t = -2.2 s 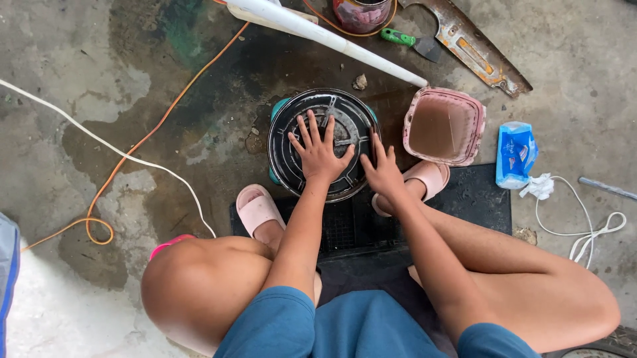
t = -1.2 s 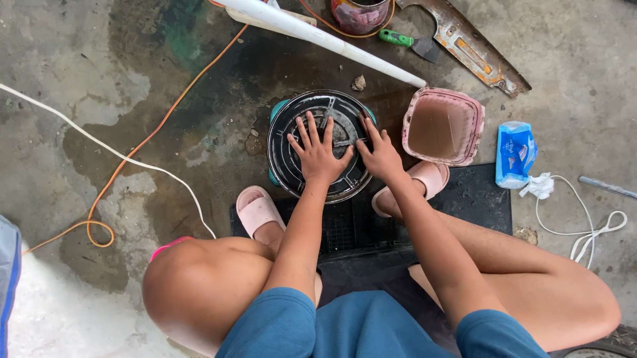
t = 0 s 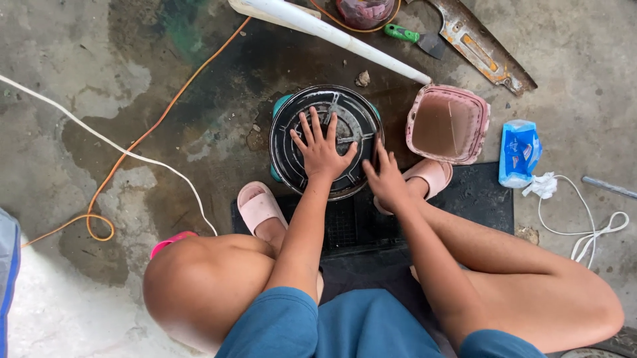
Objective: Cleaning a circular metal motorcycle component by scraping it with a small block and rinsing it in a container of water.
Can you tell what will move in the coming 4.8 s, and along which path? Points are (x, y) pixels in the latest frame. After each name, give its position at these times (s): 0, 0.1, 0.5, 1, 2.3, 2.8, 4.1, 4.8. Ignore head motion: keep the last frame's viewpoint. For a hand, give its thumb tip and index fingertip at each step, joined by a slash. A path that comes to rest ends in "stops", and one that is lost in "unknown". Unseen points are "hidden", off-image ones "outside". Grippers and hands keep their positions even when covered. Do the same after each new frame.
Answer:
small brown abrasive block: (376, 151) (375, 133) (377, 145) (369, 121) (367, 116) (374, 157) (376, 133) (371, 164)
right hand: (364, 161)/(378, 139) (363, 147)/(376, 124) (365, 160)/(378, 135) (359, 141)/(372, 118) (364, 132)/(369, 112) (357, 172)/(377, 148) (367, 152)/(376, 129) (350, 185)/(378, 160)

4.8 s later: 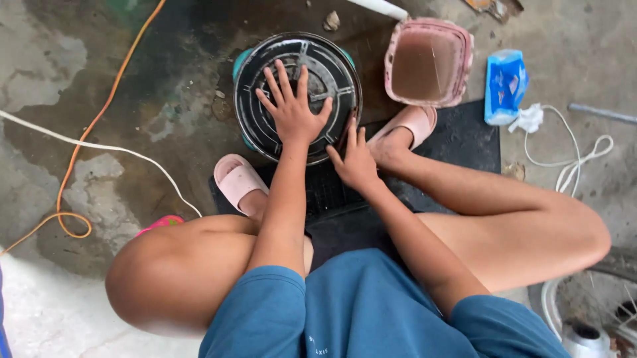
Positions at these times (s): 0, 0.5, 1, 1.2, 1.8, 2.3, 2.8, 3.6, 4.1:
small brown abrasive block: (349, 124) (350, 85) (337, 68) (346, 78) (345, 79) (357, 83) (354, 94) (356, 114) (355, 99)
left hand: (329, 98)/(301, 65) (332, 102)/(303, 68) (331, 105)/(305, 71) (330, 103)/(303, 68) (331, 101)/(299, 67) (340, 105)/(306, 63) (338, 114)/(302, 64) (336, 114)/(299, 65) (337, 123)/(300, 68)
right hand: (330, 149)/(356, 120) (345, 108)/(354, 81) (338, 86)/(341, 65) (343, 104)/(349, 77) (339, 97)/(350, 74) (343, 105)/(358, 79) (340, 114)/(352, 86) (342, 134)/(355, 110) (344, 118)/(355, 91)

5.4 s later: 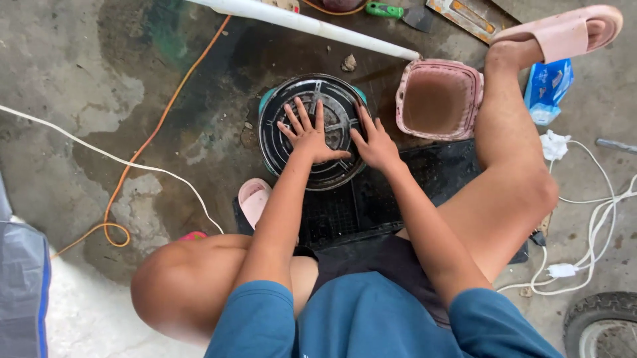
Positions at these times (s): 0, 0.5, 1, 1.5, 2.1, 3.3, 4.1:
small brown abrasive block: (358, 109) (371, 135) (371, 129) (373, 130) (375, 139) (372, 136) (377, 118)
left hand: (347, 153)/(317, 99) (348, 152)/(318, 99) (348, 152)/(318, 99) (347, 152)/(317, 98) (352, 132)/(318, 99) stops
right hand: (350, 130)/(361, 106) (359, 140)/(372, 130) (367, 138)/(369, 132) (373, 135)/(374, 133) (370, 140)/(377, 143) (368, 151)/(379, 132) (368, 135)/(378, 133)

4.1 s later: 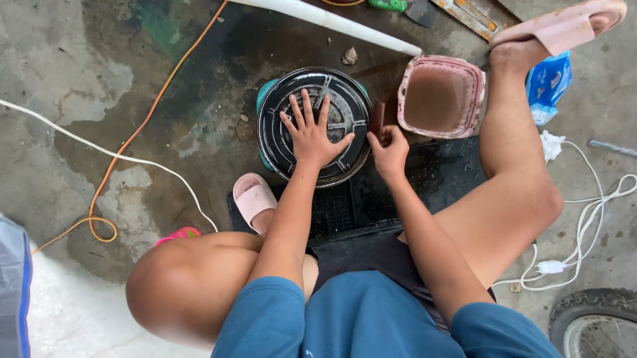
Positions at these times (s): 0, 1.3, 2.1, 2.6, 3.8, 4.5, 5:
small brown abrasive block: (378, 118) (381, 118) (379, 121) (376, 114) (373, 107) (375, 118) (375, 103)
right hand: (369, 135)/(379, 133) (371, 133)/(376, 135) (371, 137)/(377, 136) (371, 129)/(376, 127) (372, 123)/(373, 121) (372, 135)/(373, 133) (372, 120)/(379, 117)

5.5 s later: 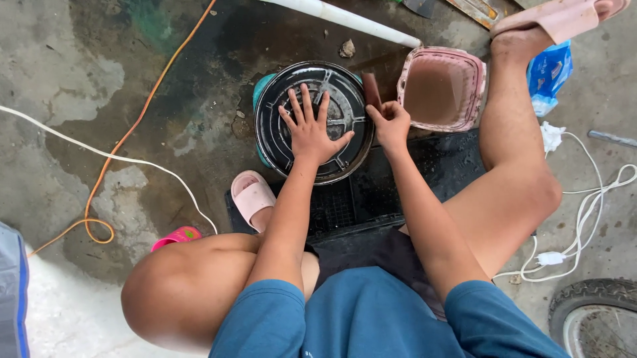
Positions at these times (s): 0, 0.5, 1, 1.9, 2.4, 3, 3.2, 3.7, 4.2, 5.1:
small brown abrasive block: (371, 92) (371, 91) (376, 105) (376, 105) (375, 108) (372, 95) (371, 96) (373, 99) (371, 94) (374, 105)
right hand: (368, 108)/(377, 113) (367, 109)/(376, 118) (369, 123)/(374, 134) (368, 123)/(374, 132) (370, 126)/(373, 135) (370, 110)/(375, 119) (368, 111)/(377, 110) (369, 116)/(376, 118) (367, 111)/(374, 113) (368, 122)/(376, 126)

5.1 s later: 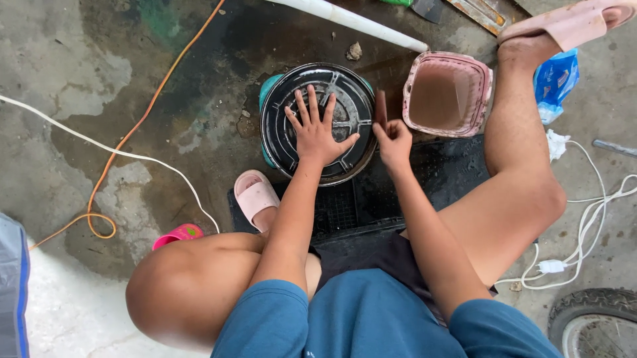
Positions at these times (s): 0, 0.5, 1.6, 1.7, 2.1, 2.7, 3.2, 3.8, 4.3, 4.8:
small brown abrasive block: (381, 109) (367, 83) (380, 104) (381, 125) (377, 144) (380, 108) (382, 129) (376, 89) (379, 95) (378, 111)
right hand: (374, 126)/(382, 131) (367, 99)/(378, 101) (377, 124)/(386, 136) (375, 144)/(384, 160) (370, 159)/(370, 162) (378, 128)/(385, 126) (376, 147)/(382, 148) (373, 108)/(384, 107) (376, 110)/(384, 115) (374, 129)/(382, 131)

